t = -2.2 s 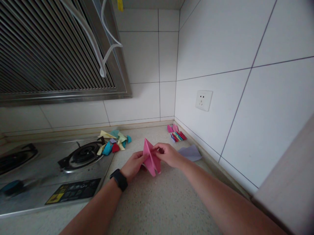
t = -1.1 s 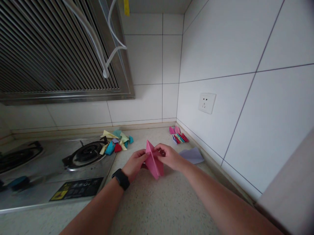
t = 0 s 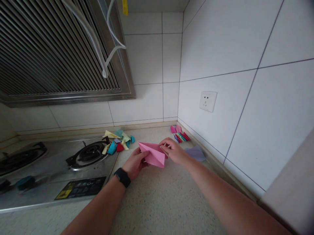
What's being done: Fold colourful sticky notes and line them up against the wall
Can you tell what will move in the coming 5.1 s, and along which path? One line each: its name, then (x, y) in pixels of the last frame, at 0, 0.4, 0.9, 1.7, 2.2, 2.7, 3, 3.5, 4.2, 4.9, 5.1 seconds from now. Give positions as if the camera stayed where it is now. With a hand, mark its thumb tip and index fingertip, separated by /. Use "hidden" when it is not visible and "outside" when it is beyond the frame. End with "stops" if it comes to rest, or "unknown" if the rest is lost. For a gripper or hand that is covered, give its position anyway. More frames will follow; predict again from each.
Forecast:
pink paper airplane: (153, 155) (149, 148) (158, 145) (186, 148) (187, 153) (187, 155) (186, 157) (187, 155) (184, 157) stops
left hand: (150, 151)/(150, 148) (146, 148)/(146, 144) (148, 148)/(150, 144) (151, 151)/(155, 158) (154, 155)/(156, 161) (155, 158)/(157, 163) (156, 159)/(157, 164) (156, 160)/(157, 164) stops
right hand: (160, 146)/(159, 147) (160, 148)/(158, 145) (167, 143)/(163, 142) (195, 145)/(191, 144) (197, 150)/(191, 143) unknown

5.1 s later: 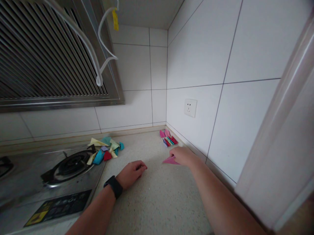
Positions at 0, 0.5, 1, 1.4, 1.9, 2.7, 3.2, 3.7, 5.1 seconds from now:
pink paper airplane: (171, 160) (169, 158) (170, 158) (178, 155) stops
small yellow folded note: (113, 154) (113, 154) (113, 154) (113, 154) (113, 154) hidden hidden (133, 160) (140, 160)
left hand: (147, 167)/(147, 170) (147, 167)/(147, 169) (147, 167)/(147, 170) (144, 165)/(147, 166) (138, 166)/(141, 168) (118, 158)/(118, 153) (118, 160)/(119, 158) (128, 162)/(130, 158) (139, 160)/(137, 162)
right hand: (175, 157)/(173, 158) (174, 156)/(171, 157) (174, 155)/(169, 155) (156, 161)/(152, 164) (137, 169)/(134, 171) (143, 170)/(140, 172) (141, 178)/(138, 181) (141, 168)/(137, 163) (140, 160)/(141, 163)

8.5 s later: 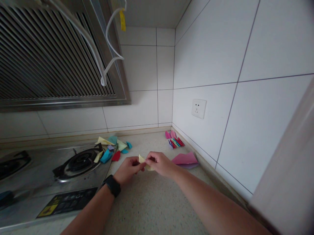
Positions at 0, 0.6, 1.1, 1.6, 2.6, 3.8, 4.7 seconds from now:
small yellow folded note: (145, 163) (145, 163) (146, 161) (145, 163) (145, 163) (144, 171) (143, 169)
left hand: (146, 163)/(145, 167) (144, 159)/(142, 164) (145, 159)/(143, 165) (144, 161)/(142, 166) (149, 167)/(149, 170) (150, 174)/(152, 184) (149, 172)/(151, 178)
right hand: (146, 162)/(147, 164) (145, 160)/(147, 165) (146, 158)/(148, 162) (145, 159)/(145, 164) (145, 162)/(148, 166) (145, 168)/(152, 174) (146, 168)/(152, 172)

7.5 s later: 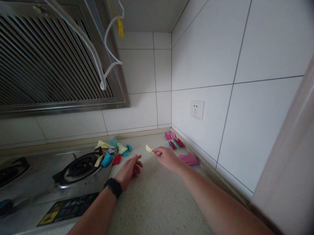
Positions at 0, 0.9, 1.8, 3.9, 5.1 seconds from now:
small yellow folded note: (150, 149) (168, 146) stops
light green paper airplane: (122, 148) (122, 148) (122, 148) (124, 140) (149, 163)
left hand: (137, 155)/(142, 157) (147, 165)/(150, 166) (147, 166)/(150, 168) (122, 141)/(122, 141) (146, 160)/(147, 161)
right hand: (156, 155)/(153, 151) (165, 155)/(169, 153) (164, 156)/(168, 151) (150, 181)/(144, 172) (150, 154)/(152, 160)

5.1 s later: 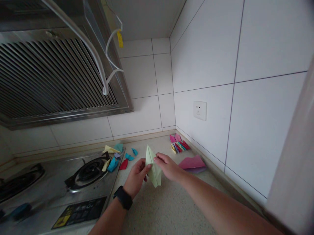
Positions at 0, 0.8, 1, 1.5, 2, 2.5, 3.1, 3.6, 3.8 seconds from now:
light green paper airplane: (153, 167) (154, 166) (154, 166) (152, 161) (150, 166) (148, 166) (149, 168) stops
left hand: (151, 165)/(151, 165) (147, 162)/(148, 164) (147, 162)/(147, 162) (147, 163)/(149, 160) (147, 162)/(148, 161) (146, 162)/(147, 161) (142, 159)/(146, 161) stops
right hand: (154, 158)/(157, 164) (157, 156)/(161, 162) (157, 156)/(161, 162) (157, 160)/(157, 162) (152, 177)/(148, 166) (154, 160)/(152, 157) (155, 167)/(154, 167) (156, 162)/(154, 160) (155, 162)/(153, 158)

